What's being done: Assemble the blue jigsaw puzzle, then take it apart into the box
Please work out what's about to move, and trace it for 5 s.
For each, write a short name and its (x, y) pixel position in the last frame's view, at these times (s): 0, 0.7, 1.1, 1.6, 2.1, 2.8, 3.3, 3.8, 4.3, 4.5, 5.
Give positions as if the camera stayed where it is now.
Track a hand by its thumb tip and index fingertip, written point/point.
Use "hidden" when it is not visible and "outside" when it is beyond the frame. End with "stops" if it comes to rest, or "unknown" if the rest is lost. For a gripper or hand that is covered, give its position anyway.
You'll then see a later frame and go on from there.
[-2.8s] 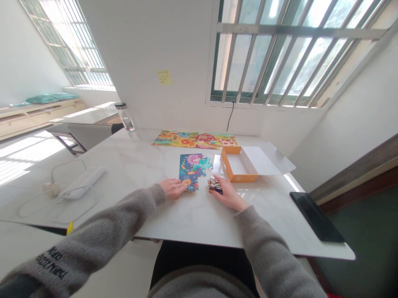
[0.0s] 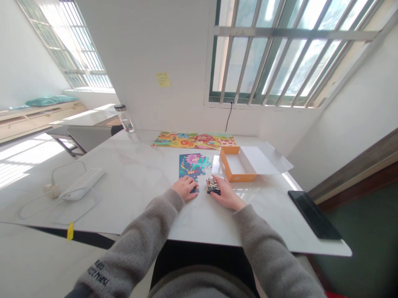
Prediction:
blue jigsaw puzzle: (195, 166) (195, 166) (195, 166) (195, 166) (195, 166) (195, 166) (196, 168) (198, 169) (195, 173) stops
left hand: (196, 194)/(196, 188) (197, 181)/(197, 183) (211, 190)/(208, 189) (203, 191)/(206, 192) (205, 193)/(205, 177) (195, 188)/(198, 177) (193, 190)/(195, 186) (181, 166)/(179, 160) (179, 173)/(178, 169) (177, 188)/(178, 180) (178, 184)/(180, 183)

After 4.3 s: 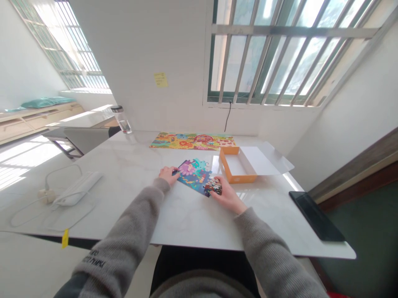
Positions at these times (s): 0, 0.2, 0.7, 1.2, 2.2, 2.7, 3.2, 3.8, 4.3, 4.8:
stack of puzzle pieces: (214, 186) (216, 184) (216, 183) (216, 183) (206, 193) (205, 195) (208, 196) (208, 195) (206, 196) (204, 196)
left hand: (178, 174)/(177, 170) (176, 190)/(177, 182) (178, 187)/(180, 186) (177, 186)/(178, 183) (195, 200)/(190, 202) (197, 201)/(191, 202) (190, 195)/(190, 193) (189, 194)/(192, 185) (199, 205)/(196, 203) (204, 205)/(204, 184)
right hand: (213, 192)/(214, 180) (216, 190)/(217, 178) (216, 189)/(218, 177) (216, 189)/(218, 177) (206, 200)/(205, 185) (208, 205)/(204, 187) (209, 205)/(204, 187) (209, 204)/(205, 186) (211, 204)/(205, 186) (209, 206)/(202, 185)

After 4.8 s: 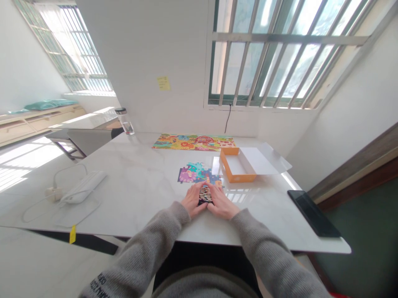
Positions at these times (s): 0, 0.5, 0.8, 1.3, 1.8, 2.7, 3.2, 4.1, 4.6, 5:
left hand: (206, 203)/(205, 183) (202, 202)/(204, 182) (201, 203)/(204, 182) (204, 204)/(207, 186) (206, 204)/(207, 186) (208, 205)/(206, 186) (208, 211)/(207, 186) (203, 205)/(203, 185) stops
right hand: (210, 204)/(203, 183) (221, 186)/(216, 179) (217, 186)/(213, 177) (216, 183)/(213, 175) (218, 178)/(216, 171) (215, 179)/(215, 178) (215, 198)/(215, 200) (216, 193)/(216, 188) (220, 195)/(221, 197) (213, 205)/(215, 205)

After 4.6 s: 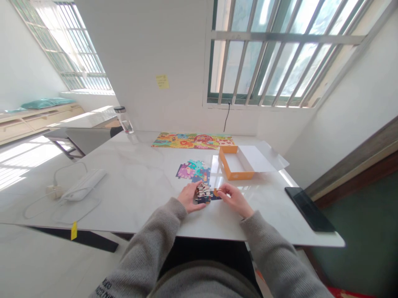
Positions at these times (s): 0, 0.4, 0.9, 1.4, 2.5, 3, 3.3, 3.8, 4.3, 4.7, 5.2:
stack of puzzle pieces: (203, 194) (203, 194) (202, 194) (207, 195) (213, 193) (217, 188) (217, 185) (213, 176) (209, 179) (209, 181) (206, 184)
left hand: (203, 205)/(202, 182) (203, 204)/(202, 184) (202, 206)/(200, 186) (209, 205)/(205, 187) (179, 178)/(182, 171) (184, 188)/(187, 181) (185, 186)/(188, 181) (187, 175)/(189, 176) (192, 184)/(192, 184) (203, 192)/(198, 190) (201, 190)/(199, 183)
right hand: (218, 191)/(219, 194) (212, 202)/(214, 202) (210, 202)/(213, 203) (215, 206)/(207, 183) (213, 199)/(211, 181) (215, 193)/(217, 176) (216, 189)/(218, 174) (212, 179)/(213, 167) (208, 185)/(210, 169) (208, 186)/(209, 170) (208, 190)/(207, 174)

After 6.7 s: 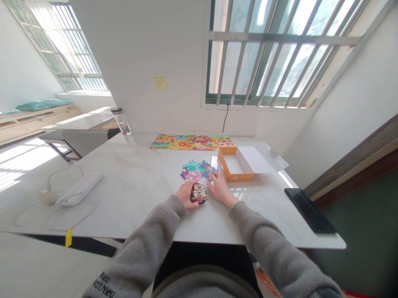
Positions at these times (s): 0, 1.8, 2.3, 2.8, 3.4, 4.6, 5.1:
stack of puzzle pieces: (199, 193) (200, 189) (199, 188) (201, 186) (208, 192) stops
left hand: (198, 201)/(199, 185) (201, 198)/(201, 182) (201, 199)/(199, 177) (199, 197)/(198, 179) (183, 178)/(184, 170) (179, 178)/(177, 176) (201, 201)/(196, 201)
right hand: (209, 182)/(207, 174) (212, 176)/(210, 171) (209, 188)/(209, 187) (208, 195)/(205, 189) (207, 200)/(204, 180) stops

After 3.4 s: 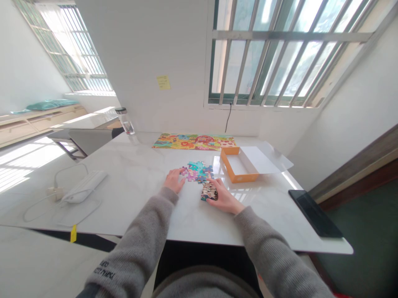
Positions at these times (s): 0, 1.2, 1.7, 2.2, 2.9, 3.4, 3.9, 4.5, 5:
stack of puzzle pieces: (210, 192) (209, 192) (209, 191) (209, 193) (206, 189) (206, 190) (203, 191) (197, 190) (199, 188)
left hand: (185, 178)/(186, 170) (181, 177)/(179, 175) (202, 201)/(198, 201) (201, 200)/(197, 201) (206, 199)/(202, 179) (205, 200)/(206, 178) (202, 199)/(203, 180) (196, 198)/(198, 180) (200, 196)/(201, 178)
right hand: (209, 200)/(206, 180) (209, 200)/(206, 180) (209, 200)/(206, 181) (215, 202)/(205, 181) (212, 200)/(206, 176) (211, 198)/(207, 174) (217, 186)/(216, 167) (211, 183)/(209, 171) (213, 178)/(212, 175)

